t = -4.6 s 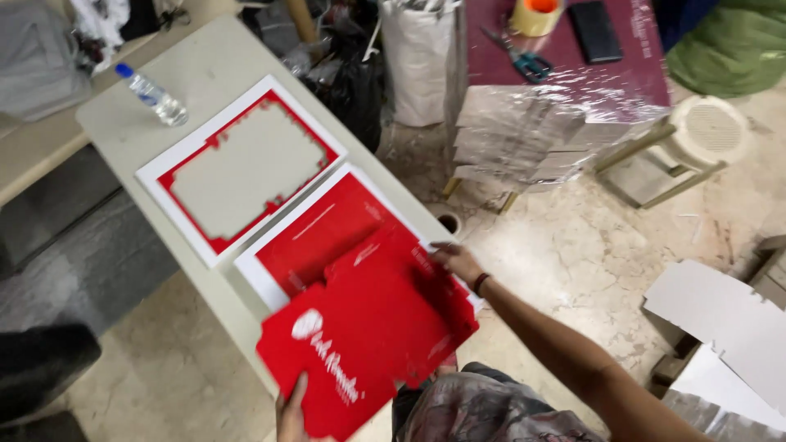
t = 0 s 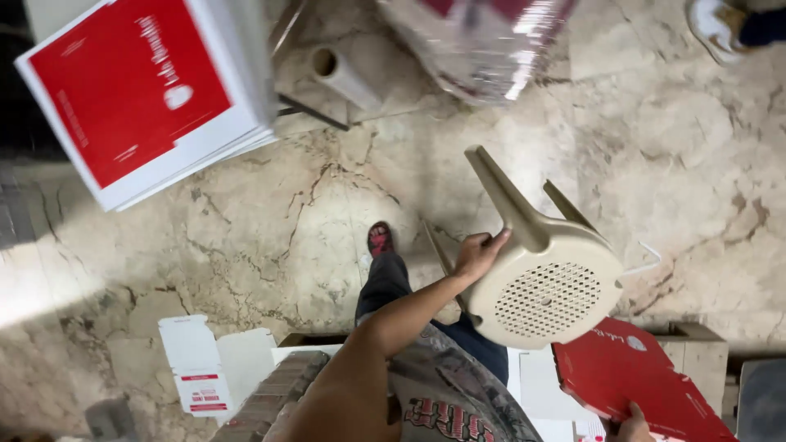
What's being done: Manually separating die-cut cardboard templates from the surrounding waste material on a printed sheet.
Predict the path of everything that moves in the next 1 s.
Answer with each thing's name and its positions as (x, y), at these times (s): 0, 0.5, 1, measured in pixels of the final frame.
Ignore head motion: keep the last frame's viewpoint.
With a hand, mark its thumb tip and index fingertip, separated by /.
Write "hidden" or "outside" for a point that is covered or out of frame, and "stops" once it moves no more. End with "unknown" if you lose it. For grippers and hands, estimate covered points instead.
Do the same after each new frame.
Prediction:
red die-cut cardboard template: (632, 381) (473, 304) (345, 243)
beige plastic stool: (538, 273) (315, 252) (107, 313)
left hand: (509, 231)/(492, 255) (262, 250)/(288, 262) (80, 329)/(95, 349)

